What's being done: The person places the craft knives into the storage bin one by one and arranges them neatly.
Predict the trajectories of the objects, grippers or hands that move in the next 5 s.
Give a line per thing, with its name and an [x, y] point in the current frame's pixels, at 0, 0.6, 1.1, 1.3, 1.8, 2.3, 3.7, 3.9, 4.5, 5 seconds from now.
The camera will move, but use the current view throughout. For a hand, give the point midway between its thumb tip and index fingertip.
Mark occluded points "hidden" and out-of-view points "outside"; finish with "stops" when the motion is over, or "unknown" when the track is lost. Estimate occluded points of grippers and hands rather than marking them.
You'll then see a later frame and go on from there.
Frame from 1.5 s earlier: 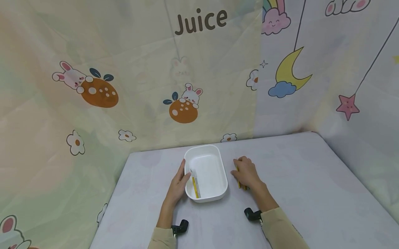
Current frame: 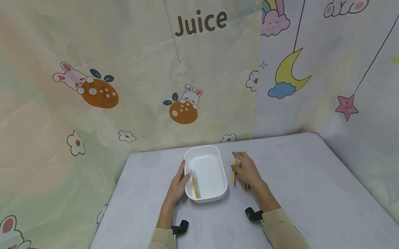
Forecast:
yellow craft knife: [234, 170] [229, 165] [225, 165] [222, 166] [213, 170] [207, 171] [201, 174] [201, 174] stops
right hand: [233, 160] [229, 157] [225, 157] [221, 159] [211, 162] [206, 163] [199, 167] [199, 167] [199, 169] [199, 171]

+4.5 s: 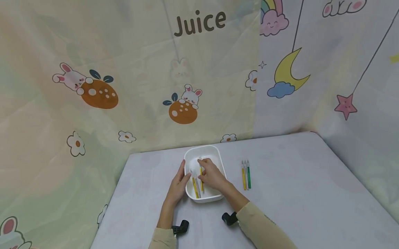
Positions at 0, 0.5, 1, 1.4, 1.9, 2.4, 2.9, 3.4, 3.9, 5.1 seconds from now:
yellow craft knife: [201, 176] [201, 177] [201, 179] [200, 181] stops
right hand: [199, 169] [199, 170] [198, 173] [198, 174] [197, 177] [197, 181] [197, 182] [197, 181] [197, 166] [225, 156]

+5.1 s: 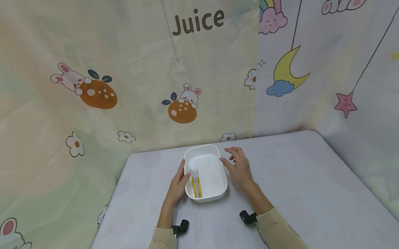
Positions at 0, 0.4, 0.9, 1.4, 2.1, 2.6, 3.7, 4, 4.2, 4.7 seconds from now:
right hand: [224, 155] [227, 156] [232, 158] [236, 160] [238, 162] [238, 162] [236, 165] [233, 167] [232, 167] [230, 170]

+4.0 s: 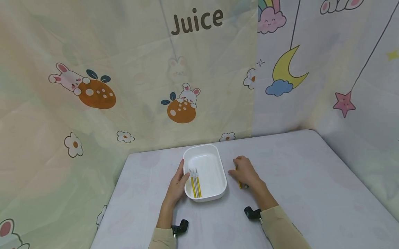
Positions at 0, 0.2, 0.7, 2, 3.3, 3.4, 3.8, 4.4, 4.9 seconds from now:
yellow craft knife: [239, 175] [238, 175] [235, 175] [236, 172] [232, 165] [232, 164] [229, 160] [224, 162] [212, 167]
right hand: [233, 167] [232, 167] [229, 170] [234, 162] [233, 155] [233, 153] [230, 152] [225, 153] [211, 157]

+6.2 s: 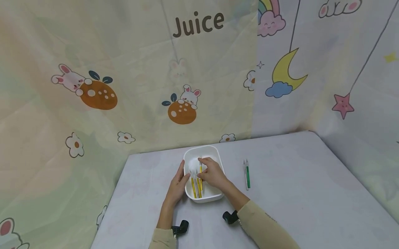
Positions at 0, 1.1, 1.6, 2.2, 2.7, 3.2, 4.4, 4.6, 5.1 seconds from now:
yellow craft knife: [201, 175] [201, 180] [201, 183] [202, 183] [199, 184] stops
right hand: [199, 168] [198, 173] [199, 175] [199, 179] stops

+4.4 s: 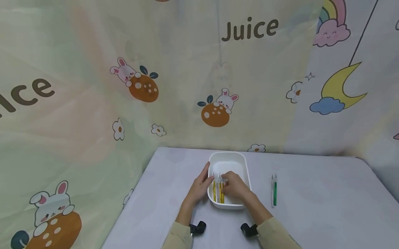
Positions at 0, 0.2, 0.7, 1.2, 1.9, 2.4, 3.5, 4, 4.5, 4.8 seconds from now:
right hand: [223, 185] [223, 185] [223, 184] [223, 178] [240, 165] [251, 166] [267, 168] [269, 172] [270, 174] [272, 176]

